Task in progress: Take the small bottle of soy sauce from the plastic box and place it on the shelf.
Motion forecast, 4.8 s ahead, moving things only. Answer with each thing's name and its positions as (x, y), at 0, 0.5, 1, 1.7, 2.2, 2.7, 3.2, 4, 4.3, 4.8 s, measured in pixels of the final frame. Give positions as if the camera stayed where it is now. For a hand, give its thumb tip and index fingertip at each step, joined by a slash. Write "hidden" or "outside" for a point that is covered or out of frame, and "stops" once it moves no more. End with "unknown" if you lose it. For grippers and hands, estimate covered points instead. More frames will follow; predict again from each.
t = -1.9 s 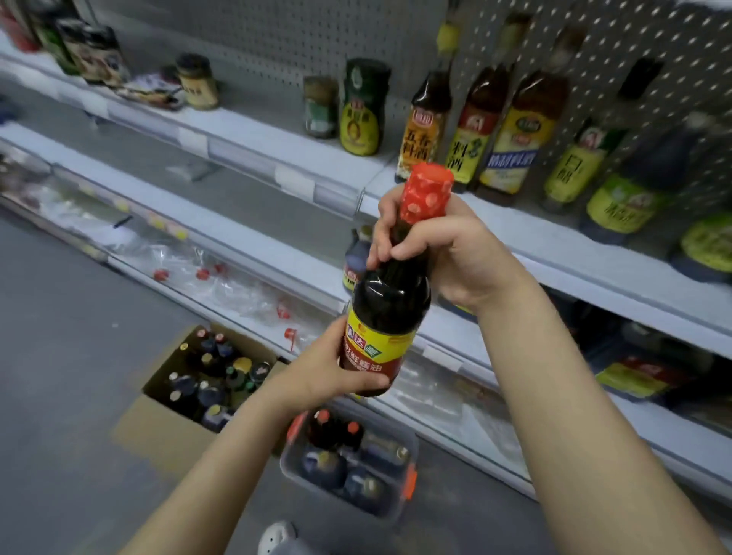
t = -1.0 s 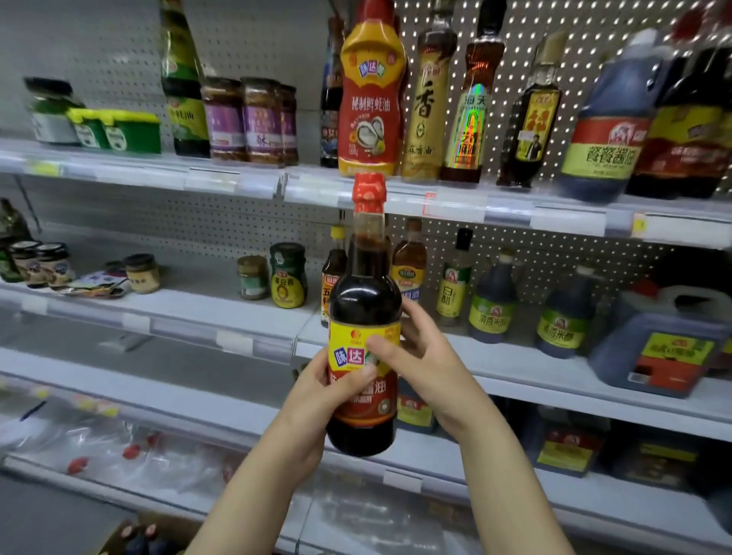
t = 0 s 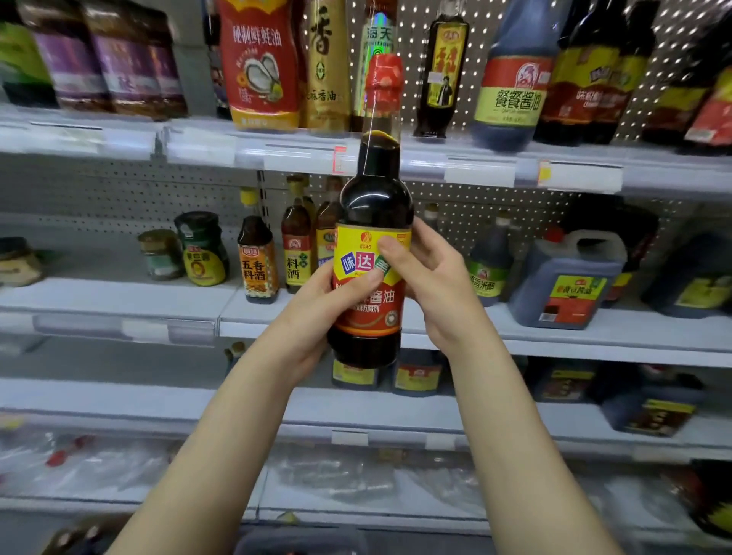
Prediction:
small red-capped soy sauce bottle: (373, 235) (397, 241) (671, 168) outside outside (726, 16) (682, 16) (650, 48) (647, 49) (634, 53)
left hand: (383, 278)/(384, 259) (393, 280)/(408, 267) (696, 221)/(663, 213) outside outside (718, 64)/(691, 59) (680, 64)/(651, 55) (655, 88)/(621, 73) (637, 89)/(613, 66) (626, 91)/(601, 73)
right hand: (377, 245)/(384, 215) (401, 249)/(410, 223) (697, 171)/(682, 138) outside outside outside (692, 31)/outside (661, 67)/(650, 36) (646, 99)/(662, 45) (629, 103)/(631, 58)

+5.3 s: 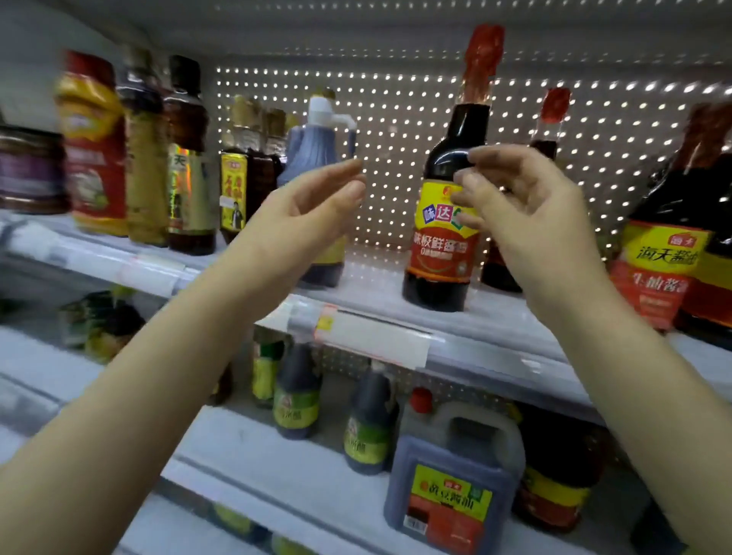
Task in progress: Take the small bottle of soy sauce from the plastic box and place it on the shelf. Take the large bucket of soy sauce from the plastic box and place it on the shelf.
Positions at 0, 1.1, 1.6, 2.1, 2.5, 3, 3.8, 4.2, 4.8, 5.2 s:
left hand: (368, 190)/(367, 169) outside outside outside outside outside outside outside outside outside
right hand: (465, 177)/(467, 155) outside outside outside outside outside outside outside outside outside

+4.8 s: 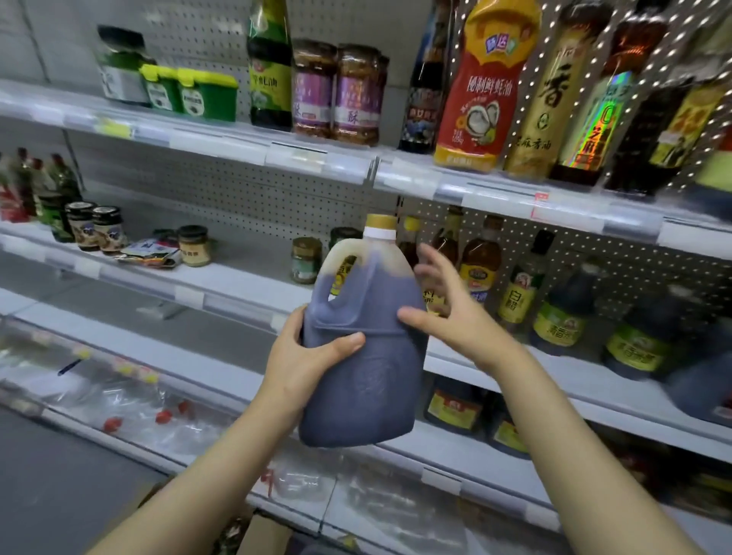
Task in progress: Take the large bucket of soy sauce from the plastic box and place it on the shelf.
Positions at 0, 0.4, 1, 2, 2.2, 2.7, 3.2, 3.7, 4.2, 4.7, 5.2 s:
large gold-capped soy sauce jug: (364, 343) (460, 279) (669, 313) (694, 399) outside outside outside (496, 486) (469, 433) (466, 413) (468, 413)
left hand: (360, 345)/(340, 314) (465, 258)/(416, 242) outside/(610, 271) (712, 398)/(674, 386) outside outside outside (483, 484)/(480, 477) (457, 438)/(455, 432) (451, 427)/(448, 412) (450, 451)/(446, 420)
right hand: (393, 310)/(412, 246) (497, 296)/(491, 264) outside/(724, 286) outside outside outside outside (520, 509)/(511, 492) (486, 459)/(481, 442) (476, 448)/(477, 427) (477, 453)/(478, 428)

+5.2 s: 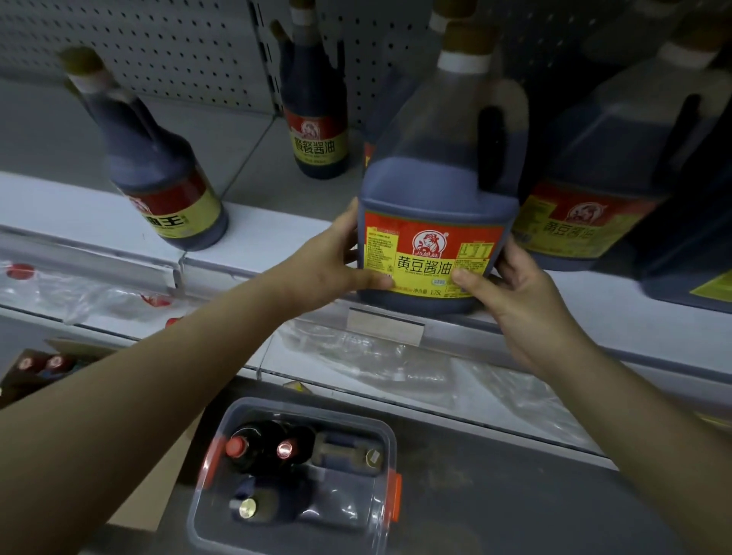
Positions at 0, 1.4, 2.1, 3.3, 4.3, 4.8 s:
large gold-capped soy sauce jug: (274, 498) (274, 498) (274, 498) (263, 515) hidden hidden
left hand: (392, 278)/(390, 214) (254, 404)/(246, 366) (237, 536)/(228, 492) (222, 529)/(228, 518) unknown
right hand: (455, 277)/(466, 224) (406, 403)/(390, 395) (277, 523)/(279, 498) (268, 554)/(269, 461) unknown

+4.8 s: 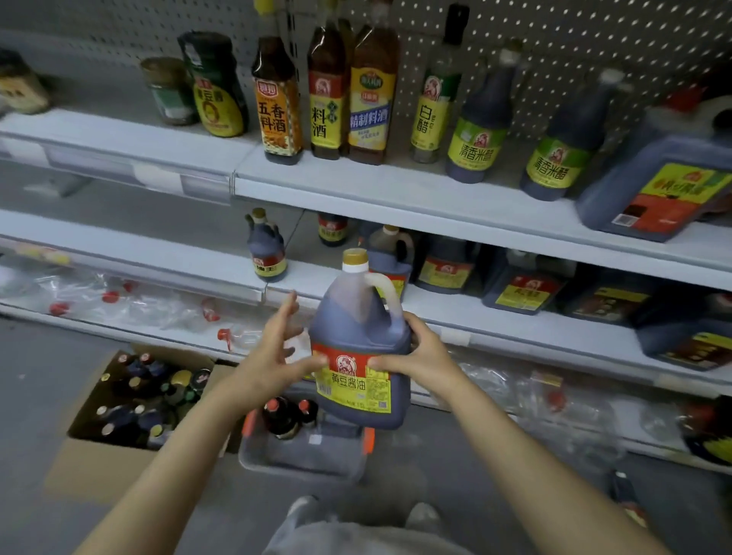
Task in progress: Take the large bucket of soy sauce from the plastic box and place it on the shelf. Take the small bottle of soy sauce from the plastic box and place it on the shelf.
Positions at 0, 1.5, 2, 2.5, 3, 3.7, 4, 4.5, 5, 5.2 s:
large gold-capped soy sauce jug: (359, 347) (443, 285) (447, 272) (446, 274) (449, 272) (447, 292) stops
left hand: (327, 355)/(303, 290) (443, 309)/(439, 292) (440, 297)/(429, 273) (436, 308)/(423, 285) (433, 306)/(421, 290) (299, 377)/(292, 383) (264, 402)/(268, 402) (270, 407)/(259, 395) (272, 409)/(267, 394) (274, 416)/(259, 399)
right hand: (367, 369)/(382, 322) (468, 300)/(464, 279) (463, 298)/(466, 277) (455, 304)/(477, 277) (461, 305)/(479, 288) (367, 363)/(357, 364) (318, 388)/(310, 385) (283, 406)/(280, 391) (302, 409)/(301, 402) (306, 404)/(303, 400)

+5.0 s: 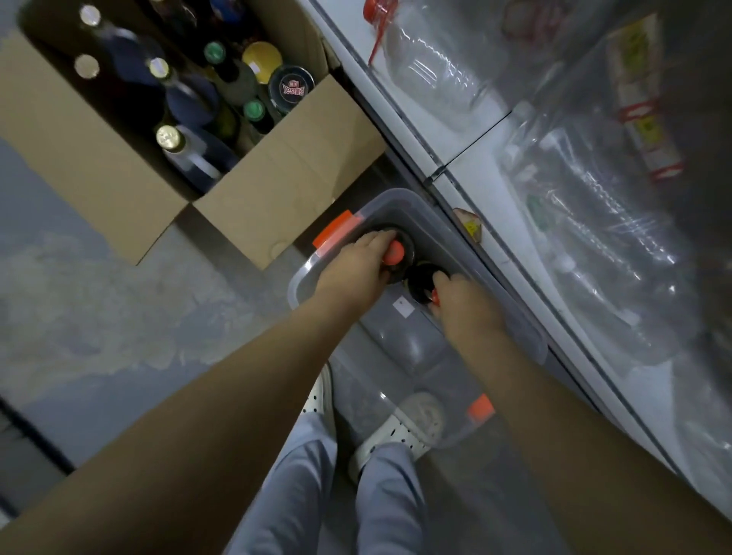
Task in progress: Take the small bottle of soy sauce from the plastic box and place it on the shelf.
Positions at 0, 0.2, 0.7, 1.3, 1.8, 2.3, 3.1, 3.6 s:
small red-capped soy sauce bottle: (426, 284) (428, 283) (448, 279) hidden hidden hidden hidden hidden
left hand: (386, 266)/(393, 226) (383, 286)/(374, 227) (408, 312)/(402, 242) unknown
right hand: (437, 300)/(440, 283) (449, 301)/(447, 285) (467, 285)/(486, 280) unknown

